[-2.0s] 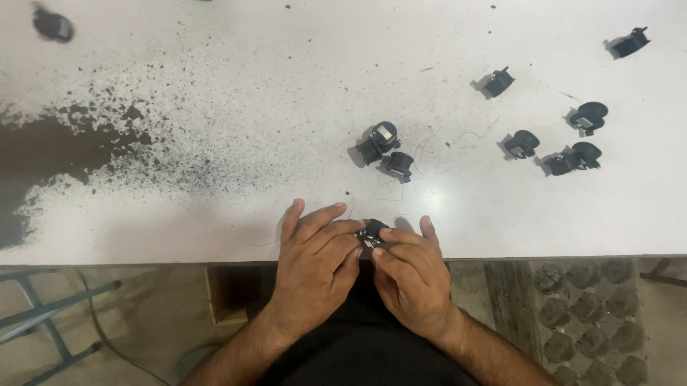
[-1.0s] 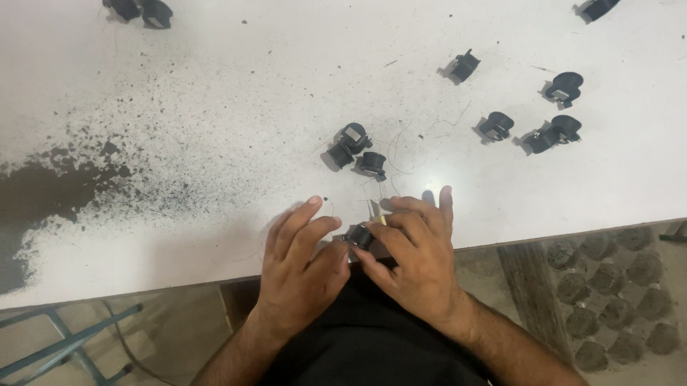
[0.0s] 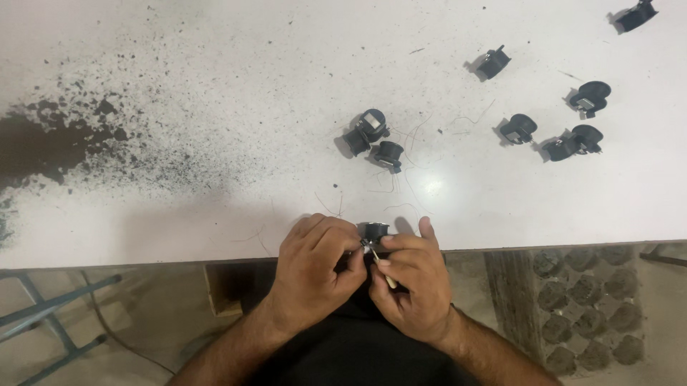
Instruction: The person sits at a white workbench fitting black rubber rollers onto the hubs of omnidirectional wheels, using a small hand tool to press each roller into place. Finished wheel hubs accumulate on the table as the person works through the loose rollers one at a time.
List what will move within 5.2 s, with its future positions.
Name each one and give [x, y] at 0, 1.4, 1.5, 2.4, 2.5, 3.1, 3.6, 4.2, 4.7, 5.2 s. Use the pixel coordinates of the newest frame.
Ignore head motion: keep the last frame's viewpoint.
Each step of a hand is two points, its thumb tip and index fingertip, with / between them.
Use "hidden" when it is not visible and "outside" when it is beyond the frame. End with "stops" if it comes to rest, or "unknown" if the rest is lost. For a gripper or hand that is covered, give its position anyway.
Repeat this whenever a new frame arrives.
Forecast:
small knife with pale handle: [382, 269] [390, 206] [386, 206] [400, 240] [381, 256] [367, 253] [366, 256] [359, 251] [379, 211] [375, 219]
black spool-shaped roller: [372, 234] [464, 181] stops
black spool-shaped roller: [389, 154] [363, 232] [361, 231] [356, 235] [355, 233] [355, 230] [354, 229] [354, 230] [353, 231] [352, 240]
left hand: [359, 252]/[350, 250] [346, 247]/[347, 229] [345, 251]/[355, 224] [349, 280]/[329, 260] [356, 270]/[340, 252] [342, 251]/[341, 250] [343, 243]/[339, 240] [336, 250]/[338, 244] [335, 245]/[329, 227] [332, 255]/[328, 249]
right hand: [376, 270]/[384, 268] [372, 249]/[379, 219] [361, 248]/[374, 218] [377, 257]/[383, 245] [377, 267]/[382, 257] [365, 259]/[366, 254] [365, 260]/[366, 255] [363, 259]/[361, 261] [358, 254]/[368, 221] [354, 254]/[364, 231]

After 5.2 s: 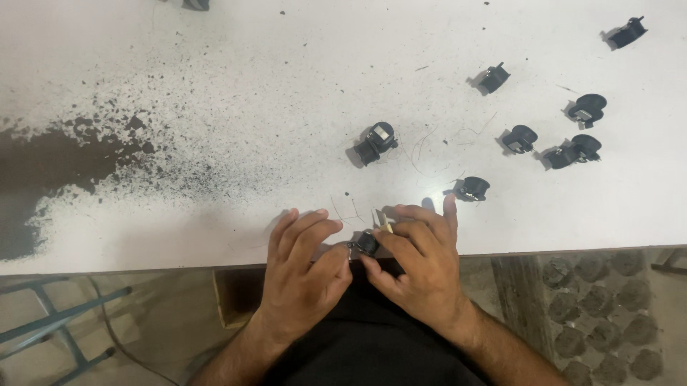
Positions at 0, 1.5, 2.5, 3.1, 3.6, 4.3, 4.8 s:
small knife with pale handle: [386, 224] [392, 220] [383, 260] [450, 213] [381, 214] [391, 235] [372, 264]
black spool-shaped roller: [365, 243] [369, 242] [381, 245] [486, 177] stops
black spool-shaped roller: [367, 151] [367, 151] [367, 151] [368, 169] [338, 236] [354, 236] [357, 237]
left hand: [346, 258]/[343, 252] [351, 256]/[345, 251] [365, 263]/[360, 259] [374, 185]/[367, 157] [343, 253]/[338, 235] [343, 254]/[339, 250] [348, 256]/[346, 253]
right hand: [367, 258]/[376, 235] [375, 263]/[387, 238] [383, 271]/[388, 268] [446, 232]/[442, 226] [368, 258]/[369, 224] [370, 261]/[375, 241] [367, 263]/[373, 261]

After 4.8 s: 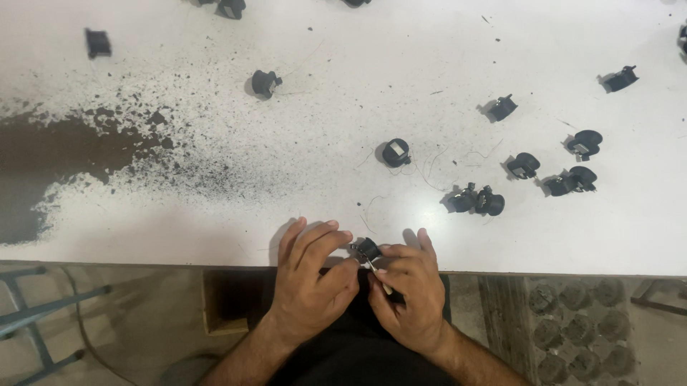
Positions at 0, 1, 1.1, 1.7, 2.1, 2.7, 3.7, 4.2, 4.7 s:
small knife with pale handle: [379, 278] [374, 278] [373, 279] [399, 251] [386, 230] [384, 234] [399, 230] [398, 282] [399, 279]
black spool-shaped roller: [366, 251] [364, 250] [364, 251] [365, 249] [363, 248] [367, 257] [376, 253] [383, 249] [382, 249]
left hand: [356, 268]/[355, 265] [351, 265]/[353, 262] [351, 266]/[353, 263] [339, 266]/[337, 247] [347, 259]/[346, 251] [352, 268]/[355, 258] [364, 264]/[362, 260] [374, 264]/[370, 256] [373, 266]/[370, 257]
right hand: [373, 277]/[380, 275] [369, 278]/[375, 280] [369, 278]/[374, 279] [395, 273]/[389, 259] [365, 267]/[376, 240] [368, 277]/[375, 247] [383, 278]/[390, 245] [392, 284]/[401, 277] [390, 281]/[397, 275]

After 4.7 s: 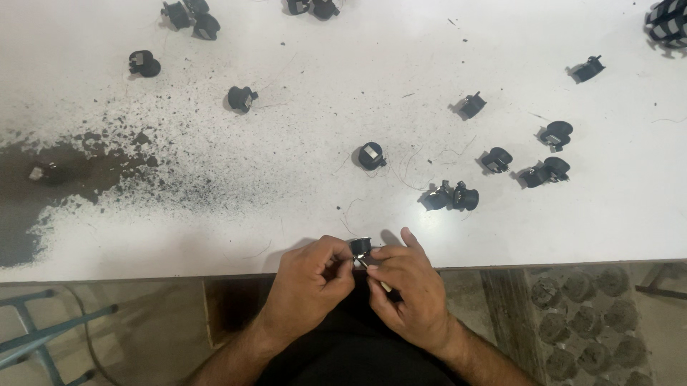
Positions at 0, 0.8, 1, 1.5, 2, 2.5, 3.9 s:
small knife with pale handle: [377, 277] [371, 272] [369, 270] [401, 251] [381, 222] [387, 229] [371, 269]
black spool-shaped roller: [361, 249] [359, 249] [360, 249] [470, 201] stops
black spool-shaped roller: [371, 155] [371, 155] [371, 155] [370, 154] [358, 239] stops
left hand: [350, 266]/[347, 257] [348, 267]/[345, 261] [349, 267]/[347, 260] [382, 161]/[361, 153] [343, 231]/[347, 205] [348, 262]/[348, 252] [347, 257]/[344, 254]
right hand: [370, 279]/[373, 273] [370, 280]/[373, 273] [370, 281]/[371, 275] [406, 271]/[399, 261] [362, 261]/[371, 235] [368, 262]/[380, 241] [368, 276]/[372, 268]

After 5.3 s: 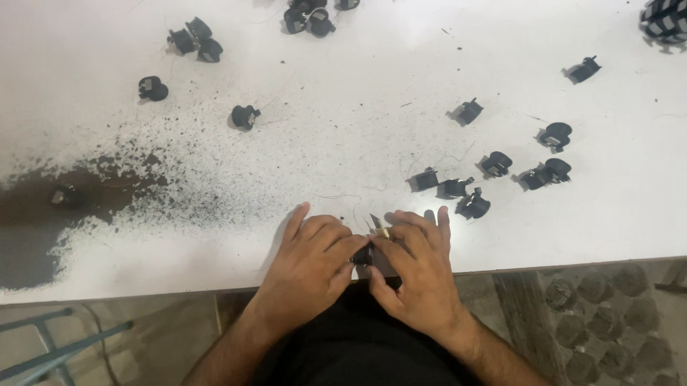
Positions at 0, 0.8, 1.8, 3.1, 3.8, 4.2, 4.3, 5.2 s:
small knife with pale handle: [381, 228] [385, 240] [383, 244] [385, 281] [417, 234] [382, 224] [379, 227] [395, 284]
black spool-shaped roller: [363, 254] [366, 257] [366, 265] [377, 259] [479, 131] stops
black spool-shaped roller: [244, 117] [244, 117] [244, 117] [244, 117] [301, 158] [358, 248] [361, 249] [362, 255]
left hand: [350, 266]/[362, 237] [329, 283]/[322, 279] [352, 268]/[350, 263] [362, 274]/[353, 275] [305, 176]/[306, 161] [348, 258]/[350, 232] [328, 268]/[339, 225] [355, 272]/[351, 263]
right hand: [370, 269]/[373, 237] [371, 274]/[380, 252] [372, 283]/[379, 258] [385, 289]/[385, 283] [423, 252]/[411, 243] [366, 269]/[371, 231] [365, 267]/[368, 234] [389, 289]/[400, 276]

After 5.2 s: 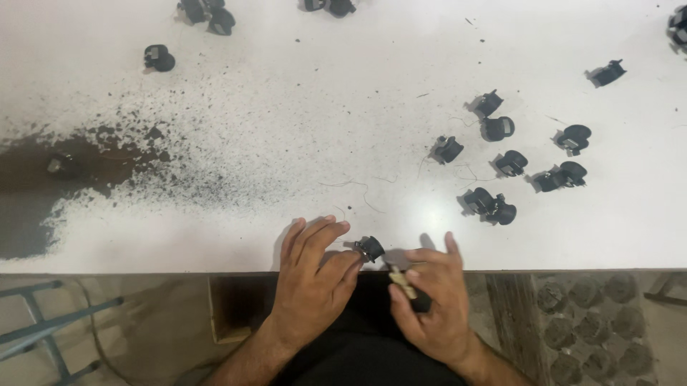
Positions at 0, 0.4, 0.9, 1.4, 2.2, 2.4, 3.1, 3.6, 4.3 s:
small knife with pale handle: [400, 280] [384, 277] [381, 278] [379, 279] [369, 267] [393, 264] [379, 236] [381, 240] [379, 275]
left hand: [359, 265]/[356, 256] [361, 265]/[357, 257] [361, 267]/[357, 265] [356, 261]/[352, 259] [353, 264]/[356, 258] [347, 263]/[346, 250] [340, 260]/[339, 252] [342, 258]/[340, 250] [350, 264]/[344, 260]
right hand: [393, 285]/[407, 273] [379, 281]/[387, 276] [375, 278]/[380, 274] [373, 280]/[379, 276] [369, 278]/[370, 275] [383, 272]/[381, 265] [367, 269]/[376, 243] [365, 273]/[372, 247] [373, 278]/[380, 272]

